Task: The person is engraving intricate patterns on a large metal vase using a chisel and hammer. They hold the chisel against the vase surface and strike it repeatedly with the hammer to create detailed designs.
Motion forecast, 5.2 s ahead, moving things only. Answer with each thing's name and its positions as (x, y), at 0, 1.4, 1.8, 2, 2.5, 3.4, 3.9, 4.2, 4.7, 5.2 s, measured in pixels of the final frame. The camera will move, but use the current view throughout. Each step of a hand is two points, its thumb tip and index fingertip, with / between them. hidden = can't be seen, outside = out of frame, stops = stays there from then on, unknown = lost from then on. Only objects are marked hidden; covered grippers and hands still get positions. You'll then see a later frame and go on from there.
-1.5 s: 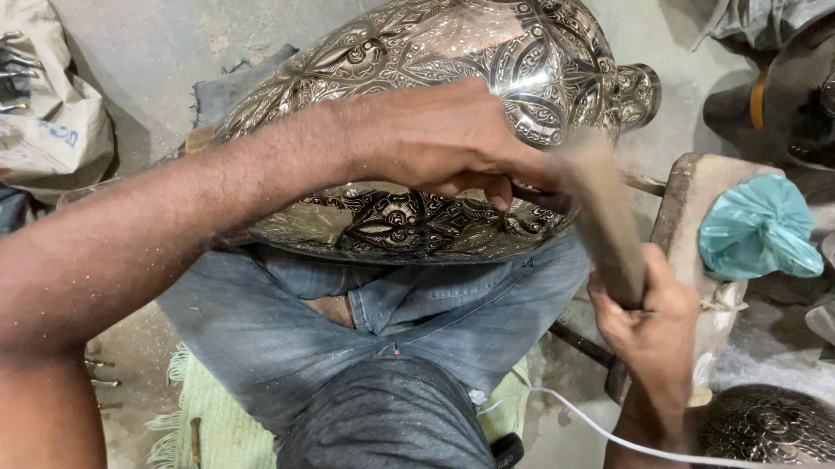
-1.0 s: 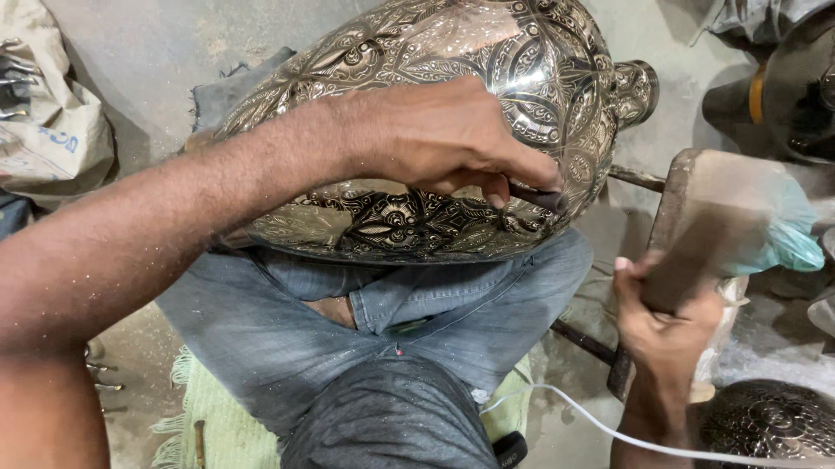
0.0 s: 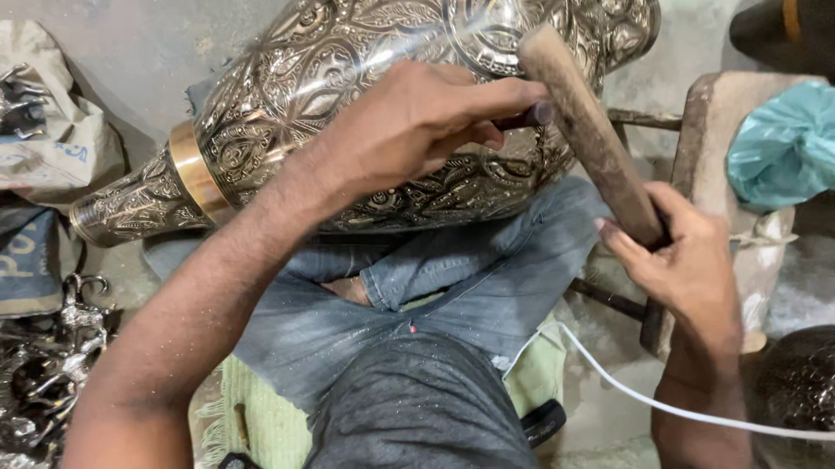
dark metal chisel: (511, 119) (516, 125) (522, 129) (525, 134) (527, 144) (529, 160) (379, 58) (531, 123) (542, 129) (538, 127)
wooden mallet stick: (596, 141) (723, 186) (696, 164) (653, 148) (709, 180) (648, 214) (641, 255) (650, 202) (624, 185) (701, 218)
left hand: (495, 125)/(537, 91) (502, 135)/(542, 104) (495, 137)/(557, 106) (496, 132)/(546, 110) (511, 149)/(553, 127) (512, 149)/(550, 151) (408, 53)/(411, 29) (507, 146)/(548, 104) (505, 141)/(554, 112) (509, 143)/(545, 116)
right hand: (603, 232)/(624, 189) (642, 190)/(659, 177) (651, 192)/(659, 187) (669, 207)/(674, 207) (672, 226)/(686, 228) (647, 236)/(659, 240) (543, 274)/(556, 269) (585, 279)/(591, 262) (612, 247)/(633, 218) (624, 221)/(642, 194)

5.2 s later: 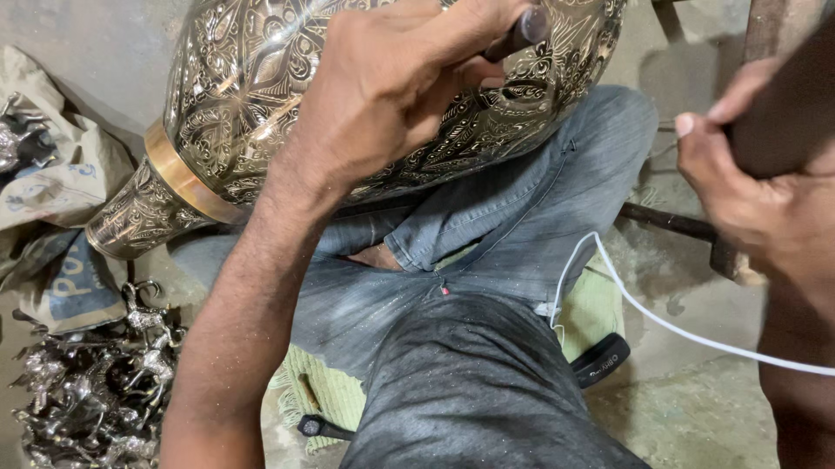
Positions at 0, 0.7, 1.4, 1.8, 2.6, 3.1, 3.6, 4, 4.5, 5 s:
dark metal chisel: (506, 43) (506, 64) (520, 68) (529, 69) (539, 79) (45, 58) (291, 31) (391, 14) (85, 106) (106, 171)
wooden mallet stick: (789, 111) (627, 64) (650, 66) (716, 119) (701, 107) (736, 135) (697, 66) outside outside (727, 37)
left hand: (479, 74)/(506, 27) (478, 62)/(525, 22) (506, 87)/(526, 48) (499, 78)/(535, 41) (491, 69)/(548, 46) (88, 57)/(25, 32) (329, 59)/(288, 16) (414, 30)/outside (118, 97)/(69, 90) (138, 170)/(88, 158)
right hand: (671, 136)/(693, 94) (677, 120)/(691, 90) (693, 134)/(706, 115) (669, 143)/(700, 120) (753, 169)/(761, 158) (627, 184)/(649, 184) (639, 167)/(649, 151) (732, 83)/(754, 34) (717, 61)/outside (684, 83)/(715, 57)

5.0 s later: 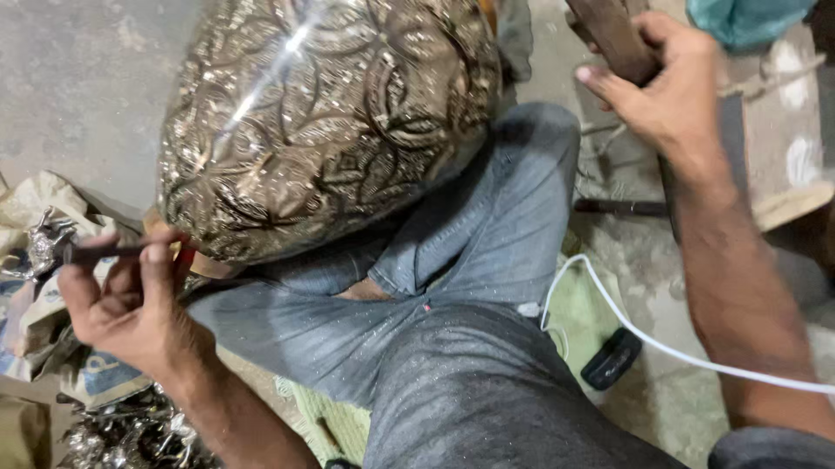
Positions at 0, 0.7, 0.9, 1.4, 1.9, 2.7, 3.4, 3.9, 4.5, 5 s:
dark metal chisel: (128, 249) (169, 298) (191, 218) (280, 83) (297, 90) (325, 102) (329, 84) (293, 59) (315, 71) (330, 72)
wooden mallet stick: (611, 33) (606, 56) (561, 23) outside outside (369, 29) outside outside outside outside
left hand: (151, 244)/(114, 242) (206, 294)/(186, 292) (224, 209)/(188, 199) (301, 89)/(278, 59) (323, 104)/(287, 62) (329, 124)/(324, 105) (331, 121)/(328, 98) (305, 75)/(280, 42) (322, 93)/(301, 47) (326, 93)/(333, 84)
right hand: (588, 77)/(609, 51) (577, 82)/(582, 78) (557, 106)/(565, 92) (569, 53)/(585, 11) outside outside outside outside outside outside

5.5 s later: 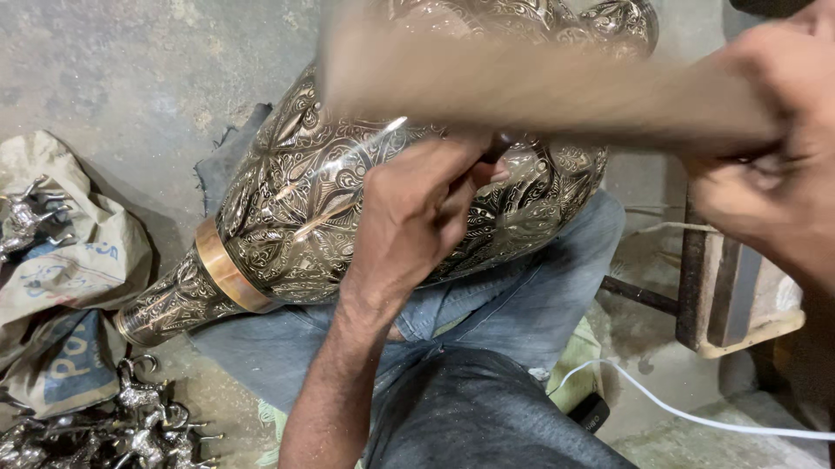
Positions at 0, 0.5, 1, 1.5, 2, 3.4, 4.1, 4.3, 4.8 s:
dark metal chisel: (496, 146) (506, 140) (508, 143) (511, 146) (515, 152) (439, 154) (454, 150) stops
wooden mallet stick: (555, 91) (774, 80) (544, 131) (714, 85) (784, 123) (667, 58) (457, 84) (465, 72) (456, 73)
left hand: (470, 161)/(496, 138) (479, 163)/(503, 138) (487, 170)/(503, 156) (485, 167)/(516, 134) (499, 179)/(524, 132) (451, 170)/(434, 152) (455, 159)/(452, 146) (461, 162)/(464, 156) (456, 160)/(458, 131)
right hand: (706, 145)/(698, 82) (699, 145)/(696, 120) (682, 164)/(681, 133) (770, 148)/(782, 117) (805, 184)/(805, 167) (707, 121)/(686, 83) (717, 113)/(682, 66) (715, 127)/(683, 63) (733, 118)/(695, 98)

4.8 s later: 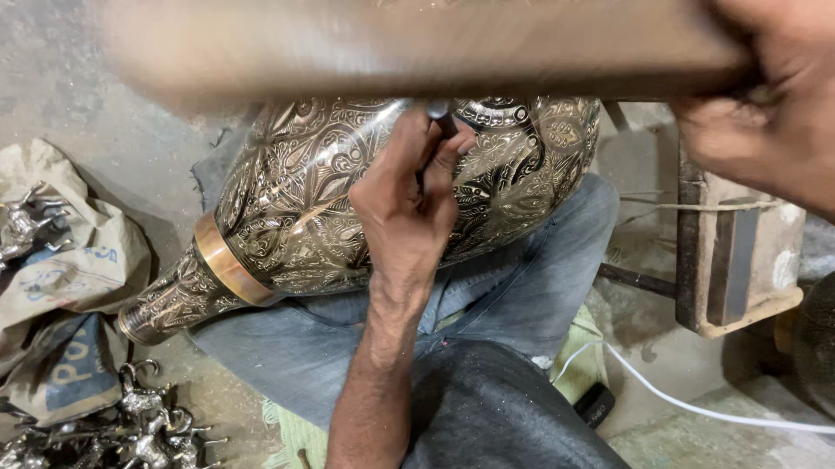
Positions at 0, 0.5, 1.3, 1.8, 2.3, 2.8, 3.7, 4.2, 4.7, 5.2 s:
dark metal chisel: (444, 121) (451, 124) (460, 128) (459, 120) (456, 125) (460, 117) (472, 129) (488, 117) (489, 129) (501, 122)
wooden mallet stick: (437, 50) (492, 70) (499, 77) (541, 57) (511, 73) (695, 65) (543, 74) (742, 73) (582, 84) (754, 97)
left hand: (440, 134)/(441, 104) (439, 136)/(451, 105) (445, 131)/(457, 103) (447, 138)/(454, 107) (441, 134)/(451, 114) (451, 135)/(457, 105) (448, 133)/(474, 97) (470, 146)/(485, 101) (477, 144)/(489, 106) (472, 143)/(494, 109)
right hand: (705, 79)/(667, 61) (694, 93)/(654, 51) (677, 105)/(651, 62) (671, 115)/(639, 69) (680, 120)/(662, 71) (670, 125)/(657, 73) (684, 124)/(688, 75) (693, 125)/(707, 77) (697, 134)/(717, 83) (688, 132)/(716, 100)

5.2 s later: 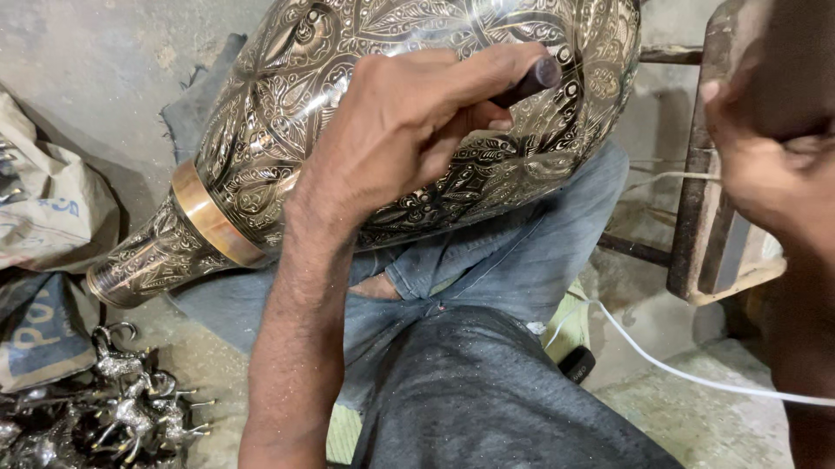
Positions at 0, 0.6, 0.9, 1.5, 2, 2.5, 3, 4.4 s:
dark metal chisel: (526, 85) (418, 37) (446, 60) (435, 76) (441, 69) (448, 62) (441, 59) (447, 47)
wooden mallet stick: (796, 72) (668, 39) (635, 7) outside (478, 32) (406, 19) outside outside
left hand: (488, 109)/(521, 68) (438, 53)/(424, 21) (453, 77)/(441, 19) (451, 76)/(432, 42) (443, 89)/(441, 92) (460, 70)/(446, 51) (444, 71)/(447, 51) (458, 68)/(452, 23)
right hand: (717, 108)/(753, 74) (691, 143)/(718, 107) (718, 76)/(728, 19) outside outside (676, 7)/outside outside outside

